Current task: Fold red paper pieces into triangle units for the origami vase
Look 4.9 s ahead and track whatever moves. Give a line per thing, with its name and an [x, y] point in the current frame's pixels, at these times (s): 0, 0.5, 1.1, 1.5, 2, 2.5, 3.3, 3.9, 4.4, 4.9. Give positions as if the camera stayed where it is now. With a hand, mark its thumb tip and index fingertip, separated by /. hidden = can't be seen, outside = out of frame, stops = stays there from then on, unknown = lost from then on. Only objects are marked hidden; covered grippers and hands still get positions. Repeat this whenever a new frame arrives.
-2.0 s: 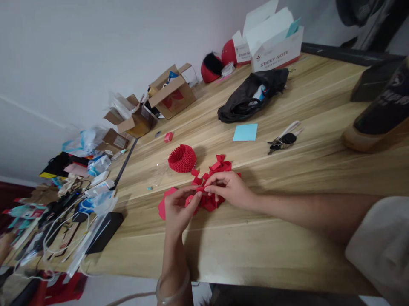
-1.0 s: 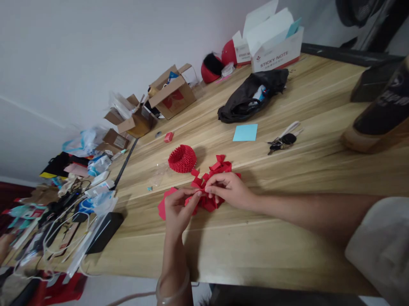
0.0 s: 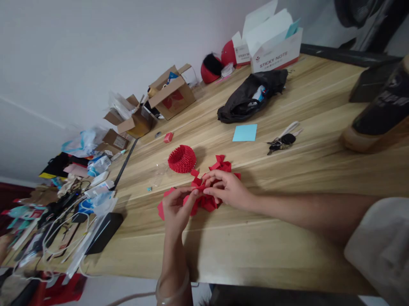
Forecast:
small folded red paper piece: hidden hidden hidden hidden hidden hidden [190, 192] [181, 185] [195, 183] [202, 188]
left hand: [198, 192]/[197, 191] [193, 189]/[193, 185] [193, 193]/[205, 186] [186, 193]/[194, 194] [185, 192]/[186, 183] [197, 194]/[191, 188] [194, 195]/[193, 188] [183, 189]/[183, 183] [196, 189]/[190, 179] [204, 194]/[198, 182]
right hand: [204, 191]/[204, 187] [207, 184]/[210, 187] [212, 170]/[213, 183] [211, 171]/[212, 184] [211, 173]/[215, 186] [211, 175]/[215, 187] [210, 176]/[214, 188] [210, 178]/[215, 189] [208, 182]/[209, 189] [206, 188]/[209, 193]

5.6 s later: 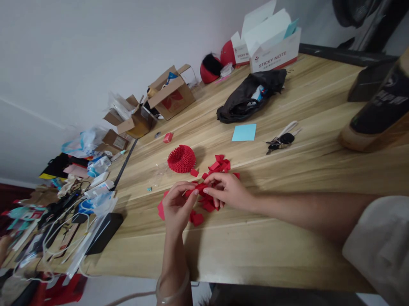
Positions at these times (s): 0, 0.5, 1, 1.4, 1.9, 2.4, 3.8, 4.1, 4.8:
left hand: [197, 191]/[196, 190] [203, 195]/[201, 192] [204, 195]/[203, 191] [204, 194]/[203, 191] [205, 195]/[203, 190] [206, 196]/[206, 192] [201, 192]/[199, 189] stops
right hand: [203, 192]/[204, 189] [204, 188]/[206, 191] [204, 189]/[204, 187] [203, 190]/[206, 194] stops

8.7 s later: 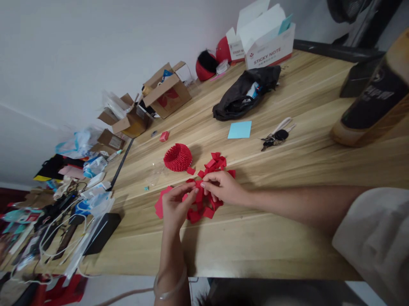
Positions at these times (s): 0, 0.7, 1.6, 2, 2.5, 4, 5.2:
left hand: [197, 192]/[196, 184] [198, 192]/[197, 184] [197, 190]/[195, 183] [197, 189]/[196, 184] [200, 191]/[204, 187] [197, 190]/[197, 185] [194, 188]/[185, 176]
right hand: [202, 186]/[206, 194] [201, 183]/[206, 192] [201, 189]/[205, 195] [200, 190]/[205, 196] [201, 195]/[205, 200] [202, 186]/[206, 195] [203, 189]/[204, 192]

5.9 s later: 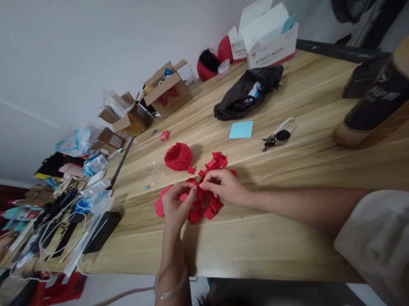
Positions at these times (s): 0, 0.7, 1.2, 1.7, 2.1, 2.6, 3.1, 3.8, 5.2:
left hand: [196, 189]/[195, 187] [198, 189]/[196, 186] [196, 188]/[196, 183] [200, 190]/[197, 183] [199, 189]/[198, 184] [199, 188]/[196, 182] [199, 188]/[194, 179] stops

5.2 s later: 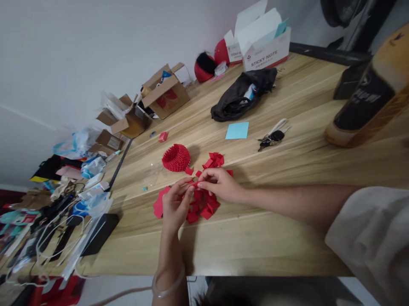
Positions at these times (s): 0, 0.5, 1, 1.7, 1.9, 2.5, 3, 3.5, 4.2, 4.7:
flat red paper slip: hidden hidden hidden hidden hidden [179, 204] [179, 202] [176, 198] [175, 188] [189, 186]
left hand: [195, 188]/[192, 180] [195, 189]/[193, 179] [193, 188]/[192, 182] [196, 189]/[196, 185] [192, 187]/[191, 182] [178, 194]/[175, 191] [185, 200]/[183, 194] [176, 191]/[174, 187] [167, 185]/[164, 183] [186, 189]/[180, 185]
right hand: [197, 186]/[200, 186] [197, 183]/[201, 187] [197, 185]/[199, 185] [198, 188]/[201, 188] [198, 189]/[201, 188] [198, 185]/[206, 184] [198, 186]/[206, 186] [199, 187]/[206, 186] [196, 189]/[201, 190] [196, 195]/[197, 196]

